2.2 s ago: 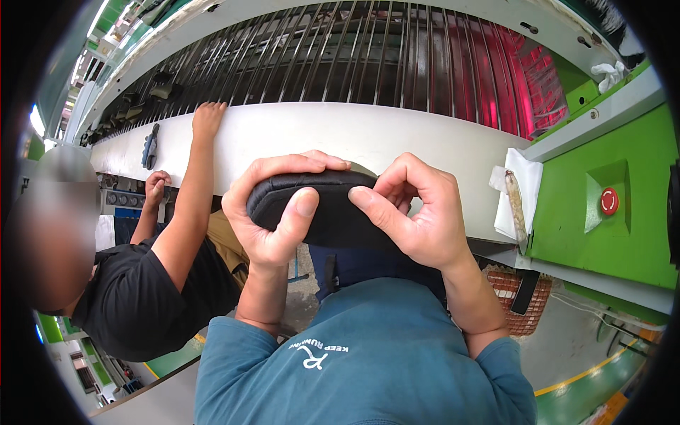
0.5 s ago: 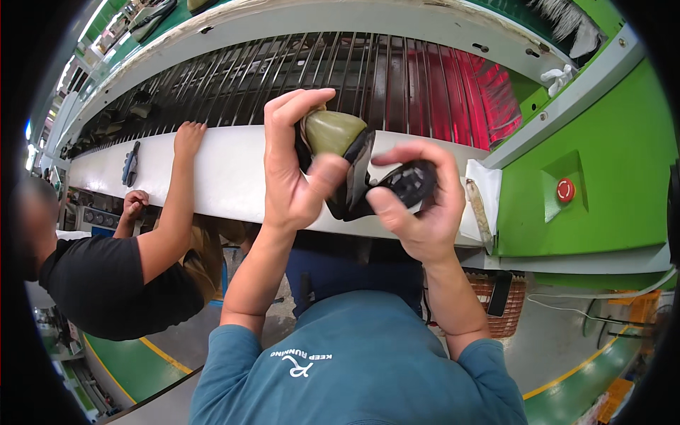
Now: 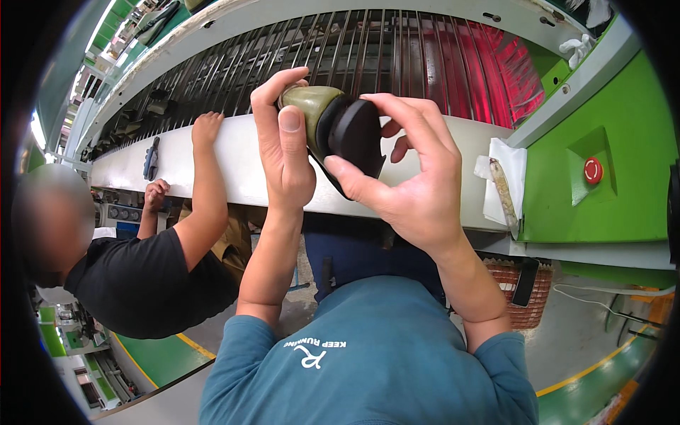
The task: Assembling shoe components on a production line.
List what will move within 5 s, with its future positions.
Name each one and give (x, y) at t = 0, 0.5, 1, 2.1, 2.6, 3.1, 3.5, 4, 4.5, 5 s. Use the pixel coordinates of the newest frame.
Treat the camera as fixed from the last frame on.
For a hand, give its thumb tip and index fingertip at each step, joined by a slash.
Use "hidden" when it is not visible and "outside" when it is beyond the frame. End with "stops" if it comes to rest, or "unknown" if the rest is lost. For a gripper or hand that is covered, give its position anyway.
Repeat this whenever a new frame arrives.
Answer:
olive and black shoe upper on a last: (314, 115) (301, 123) (292, 130) (356, 190) (353, 197) (330, 161) (359, 164) (366, 157) (371, 156) (372, 155)
black shoe sole: (359, 140) (347, 147) (339, 151) (385, 230) (380, 230) (348, 182) (362, 196) (375, 189) (378, 187) (380, 186)
left hand: (288, 109)/(298, 73) (275, 122)/(283, 86) (267, 136)/(272, 92) (402, 246)/(349, 135) (393, 255)/(350, 151) (320, 188)/(297, 159) (341, 202)/(339, 189) (358, 203)/(361, 170) (359, 204)/(364, 169) (361, 198)/(362, 170)
right hand: (344, 164)/(372, 99) (335, 169)/(352, 110) (322, 179)/(341, 111) (392, 244)/(401, 193) (387, 247)/(407, 203) (345, 198)/(349, 173) (380, 192)/(389, 179) (388, 181)/(398, 169) (389, 179)/(403, 160) (391, 175)/(403, 165)

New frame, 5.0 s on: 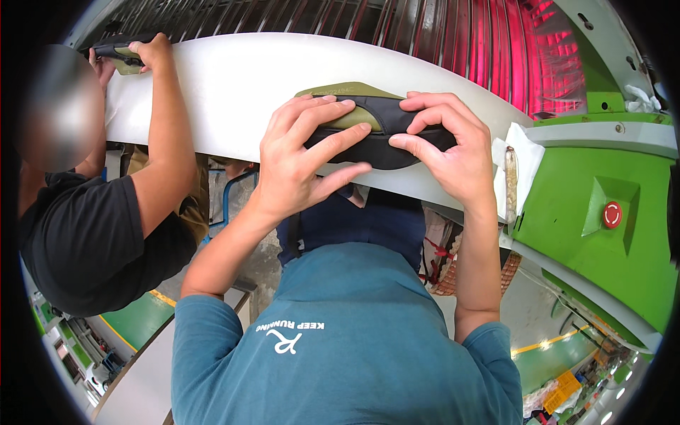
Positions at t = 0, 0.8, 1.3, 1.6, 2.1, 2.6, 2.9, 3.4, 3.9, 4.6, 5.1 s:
olive and black shoe upper on a last: (378, 109) (383, 111) (350, 134) (329, 111) (362, 126) (373, 120) (388, 111) (387, 113) (394, 113) (401, 105) (404, 99)
black shoe sole: (382, 151) (396, 150) (404, 86) (339, 129) (359, 156) (365, 152) (388, 145) (383, 145) (399, 144) (392, 133) (384, 122)
left hand: (353, 160)/(364, 128) (349, 145)/(357, 129) (394, 152)/(327, 51) (336, 145)/(292, 96) (337, 157)/(316, 125) (351, 149)/(337, 126) (361, 142)/(354, 112) (375, 141)/(359, 110) (379, 136)/(361, 104) (382, 96)/(343, 96) (368, 75)/(346, 88)
right hand: (398, 140)/(417, 131) (442, 139)/(458, 114) (378, 91)/outside (331, 134)/(327, 77) (382, 160)/(408, 143) (380, 148)/(412, 140) (387, 149)/(409, 138) (391, 143)/(420, 133) (414, 139)/(436, 119) (403, 133)/(432, 115) (435, 124)/(454, 99)

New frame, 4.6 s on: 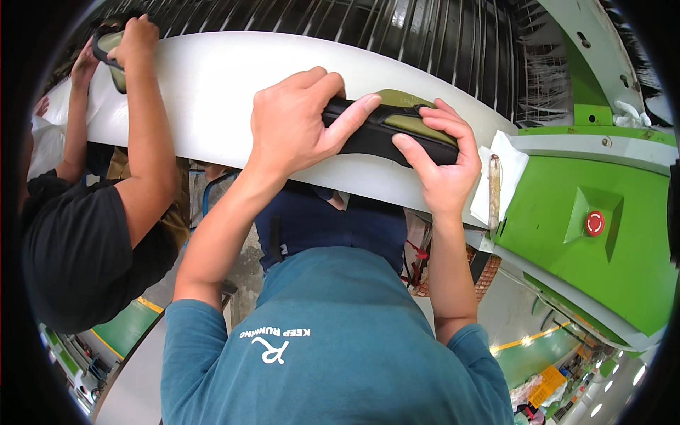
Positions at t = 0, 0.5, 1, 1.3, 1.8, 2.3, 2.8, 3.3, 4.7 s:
olive and black shoe upper on a last: (393, 114) (396, 107) (406, 101) (410, 97) (403, 96) (425, 100) (482, 89) hidden hidden
black shoe sole: (382, 141) (374, 130) (363, 115) (365, 108) (401, 97) (426, 106) (482, 94) hidden hidden
left hand: (375, 104)/(335, 102) (363, 82)/(337, 94) (261, 14)/(309, 52) (253, 16)/(308, 52) (279, 40)/(358, 56) (330, 58)/(400, 70) outside/(388, 27) (360, 31)/(356, 31) outside/(176, 2)
right hand: (393, 142)/(423, 124) (426, 134)/(445, 109) (435, 131)/(447, 106) (446, 125)/(451, 104) (496, 128)/(467, 109) (498, 131)/(471, 111) (541, 150)/(512, 117) unknown

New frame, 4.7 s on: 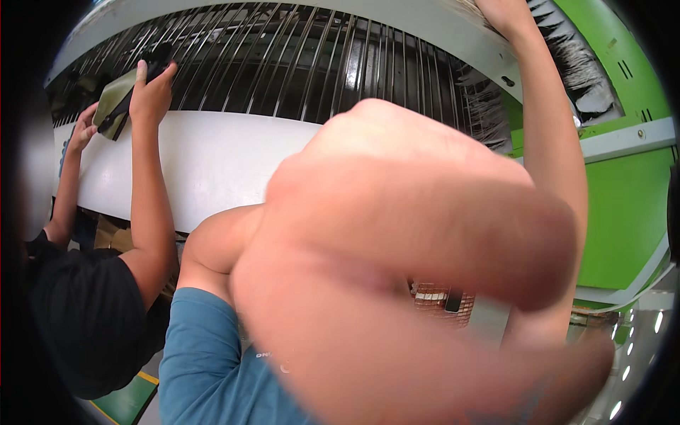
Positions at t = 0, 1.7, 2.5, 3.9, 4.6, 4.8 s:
left hand: (132, 68)/(157, 76) (176, 96)/(172, 74) (131, 96)/(132, 93) (183, 97)/(188, 92) (233, 108)/(240, 101) (253, 110)/(261, 102)
right hand: outside outside outside outside outside/(480, 2) outside/(492, 8)

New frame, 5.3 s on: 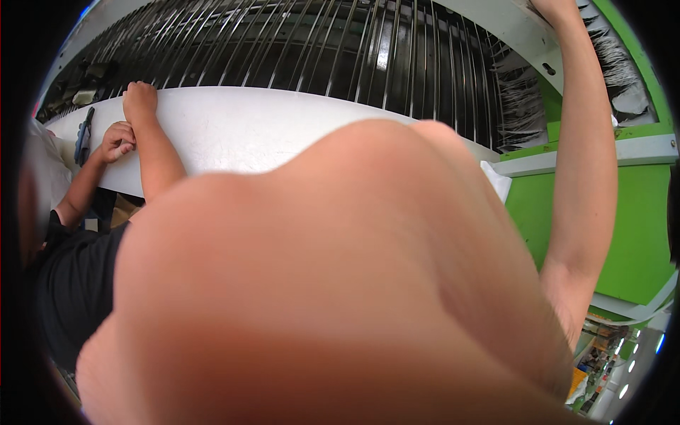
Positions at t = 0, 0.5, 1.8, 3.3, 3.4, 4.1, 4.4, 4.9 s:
olive and black shoe upper on a last: hidden hidden hidden hidden hidden hidden (483, 101) (425, 131)
left hand: (295, 100)/(306, 88) (349, 135)/(361, 118) (484, 327)/(501, 306) (487, 139)/(479, 129) (479, 128)/(471, 121) (502, 123)/(500, 117) (481, 95)/(476, 88) (390, 181)/(402, 178)
right hand: outside outside outside (562, 3)/(558, 10) outside/(555, 8) (570, 1)/(561, 9) (571, 9)/(562, 16) (578, 13)/(576, 14)

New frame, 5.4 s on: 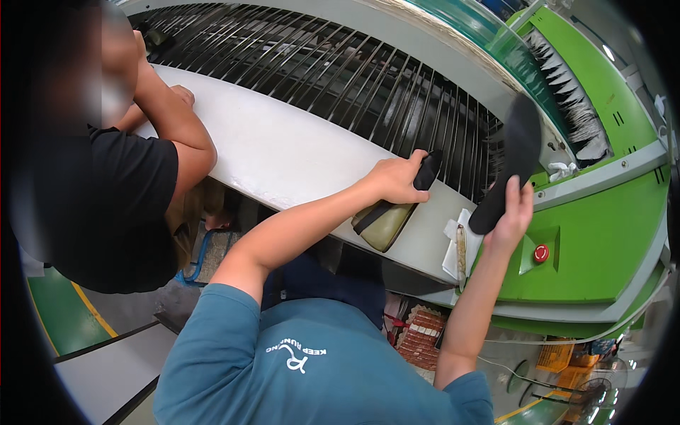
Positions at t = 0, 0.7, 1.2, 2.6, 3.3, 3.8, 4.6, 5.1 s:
olive and black shoe upper on a last: (393, 208) (411, 179) (412, 162) (409, 159) (406, 164) (391, 199) (397, 202) (397, 164)
black shoe sole: (513, 165) (451, 219) (412, 212) (399, 215) (400, 217) (420, 186) (428, 184) (418, 206)
left hand: (424, 200)/(419, 156) (417, 175)/(411, 122) (421, 176)/(430, 130) (415, 173)/(427, 151) (424, 178)/(431, 163) (398, 112)/(430, 131) (435, 159)/(431, 145) (422, 180)/(426, 161)
right hand: (512, 180)/(512, 173) (458, 229)/(461, 211) (418, 233)/(413, 227) (396, 236)/(393, 229) (398, 235)/(395, 234) (419, 173)/(438, 170) (421, 169)/(445, 165) (399, 211)/(423, 196)

